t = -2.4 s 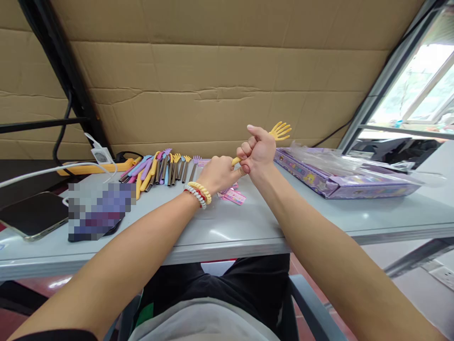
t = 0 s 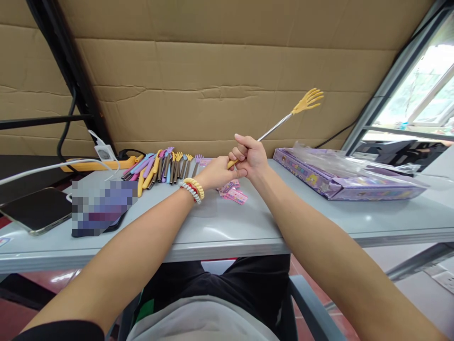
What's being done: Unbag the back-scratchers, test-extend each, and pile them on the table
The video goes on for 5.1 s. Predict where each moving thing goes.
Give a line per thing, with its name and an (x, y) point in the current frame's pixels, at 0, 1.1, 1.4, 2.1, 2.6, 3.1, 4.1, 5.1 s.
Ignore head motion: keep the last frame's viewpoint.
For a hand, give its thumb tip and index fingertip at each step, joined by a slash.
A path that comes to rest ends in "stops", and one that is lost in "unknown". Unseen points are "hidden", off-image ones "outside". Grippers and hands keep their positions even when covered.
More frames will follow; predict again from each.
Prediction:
yellow telescopic back-scratcher: (270, 132) (279, 128) (276, 128) (284, 128) (280, 132) (281, 128) (301, 110) (303, 116)
left hand: (247, 173)/(234, 173) (247, 172)/(239, 169) (248, 177)/(233, 171) (252, 173)/(237, 175) (251, 174)/(230, 172) (247, 175)/(233, 169) (251, 176)/(233, 159) (243, 164)/(225, 165)
right hand: (235, 133)/(252, 149) (239, 137)/(258, 146) (235, 138)/(255, 148) (244, 137)/(263, 145) (247, 133)/(261, 144) (239, 135)/(257, 147) (232, 137)/(250, 147) (239, 126)/(249, 145)

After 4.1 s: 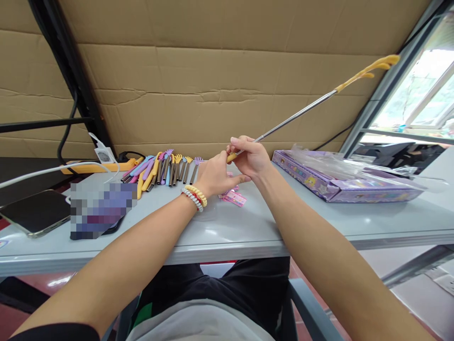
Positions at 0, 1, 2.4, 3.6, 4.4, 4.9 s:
yellow telescopic back-scratcher: (298, 114) (300, 119) (318, 102) (254, 92) (195, 157) (208, 157)
left hand: (250, 178)/(232, 161) (242, 167)/(224, 167) (231, 171)/(235, 167) (195, 169)/(186, 167) (139, 132)/(158, 136) (178, 127)/(194, 141)
right hand: (230, 140)/(248, 149) (238, 129)/(248, 148) (259, 126)/(258, 148) (235, 133)/(239, 156) (221, 172)/(238, 174) (215, 167)/(228, 174)

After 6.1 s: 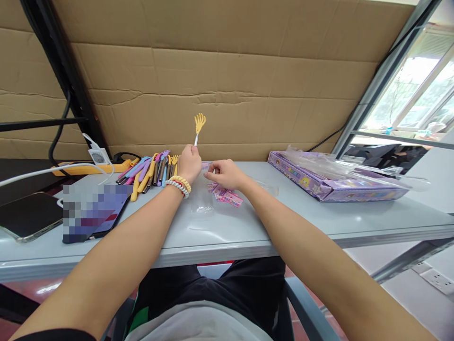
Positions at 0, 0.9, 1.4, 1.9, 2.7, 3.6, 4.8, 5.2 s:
yellow telescopic back-scratcher: (196, 142) (186, 166) (188, 167) (190, 168) (190, 168) hidden hidden hidden
clear plastic sleeve: (203, 194) (203, 194) (203, 194) (203, 194) (203, 194) (203, 194) (195, 193) (194, 193)
left hand: (193, 147)/(199, 153) (189, 169)/(183, 167) unknown
right hand: (205, 175)/(213, 178) (205, 178)/(212, 181) (209, 175)/(217, 178) (209, 175)/(217, 179) (210, 175)/(217, 179) (224, 177)/(233, 178) (219, 177)/(230, 179) (219, 178)/(231, 178)

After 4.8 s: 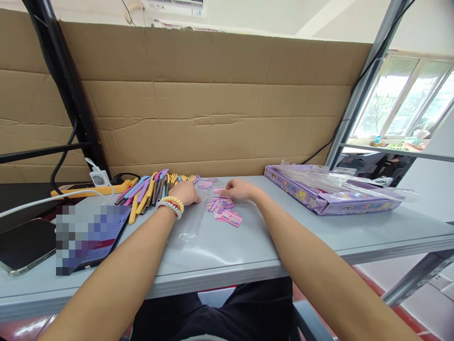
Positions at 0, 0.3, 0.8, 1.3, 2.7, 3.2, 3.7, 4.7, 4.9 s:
clear plastic sleeve: (193, 214) (192, 215) (186, 249) (192, 248) (210, 253) (218, 261) (190, 249) (191, 245) (191, 244)
pink paper label: (205, 185) (205, 186) (202, 195) (201, 196) (216, 188) (213, 189) (215, 188) (220, 195) (220, 192)
left hand: (199, 201)/(193, 201) (198, 201)/(195, 199) (195, 200)/(192, 204) (198, 198)/(197, 195) (213, 193)/(210, 179) (212, 193)/(216, 177) (212, 195)/(215, 180) (205, 186)/(205, 183) (209, 191)/(209, 186)
right hand: (218, 194)/(229, 195) (218, 195)/(229, 194) (219, 194)/(229, 194) (218, 193)/(227, 193) (223, 181)/(224, 184) (218, 187)/(218, 187) (218, 187)/(224, 189) (220, 194)/(223, 194) (222, 182)/(219, 185)

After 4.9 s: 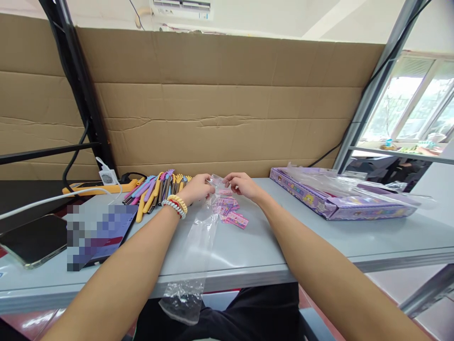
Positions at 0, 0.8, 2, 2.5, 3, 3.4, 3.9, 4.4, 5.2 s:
clear plastic sleeve: (197, 244) (202, 180) (330, 180) (326, 178) (337, 181) (324, 181) stops
clear plastic sleeve: hidden hidden (247, 195) (247, 195) (247, 195) (247, 195) (242, 190) (245, 192) (232, 204)
pink paper label: (217, 181) (217, 181) (217, 181) (217, 181) (217, 181) (217, 181) (221, 179) (221, 161) (208, 178)
left hand: (215, 192)/(215, 187) (170, 156)/(172, 160) (209, 177)/(205, 168) (209, 178)/(206, 172) (209, 180)/(207, 174) (206, 181)/(205, 180) (209, 190)/(209, 186) (212, 175)/(207, 178) unknown
right hand: (228, 183)/(225, 186) (226, 204)/(227, 202) (293, 160)/(299, 162) (302, 157)/(302, 165) (331, 154)/(311, 162) (263, 163)/(264, 167) (242, 197)/(249, 193) (235, 178)/(242, 179) (226, 189)/(230, 184)

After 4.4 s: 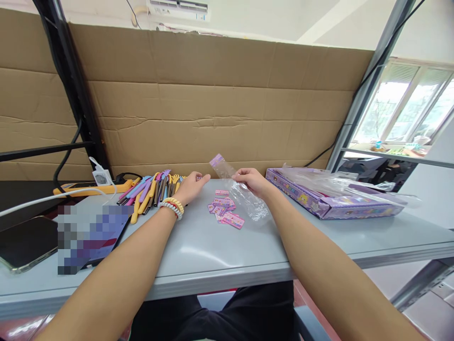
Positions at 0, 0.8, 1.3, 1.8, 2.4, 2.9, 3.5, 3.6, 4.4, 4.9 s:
clear plastic sleeve: (241, 192) (228, 205) (209, 245) (191, 252) (198, 263) (190, 265) (185, 260) (185, 260) (218, 258) (229, 265)
pink paper label: (217, 162) (204, 178) (217, 178) (217, 180) (219, 186) (220, 188) (219, 188) (219, 188) (226, 177) (218, 181)
right hand: (231, 178)/(239, 180) (222, 189)/(226, 185) (217, 185)/(222, 175) (215, 185)/(218, 178) (218, 181)/(221, 179) (218, 181)/(221, 184) (217, 182)/(225, 185) (218, 181)/(225, 184) (224, 167)/(231, 175) (219, 179)/(222, 180)

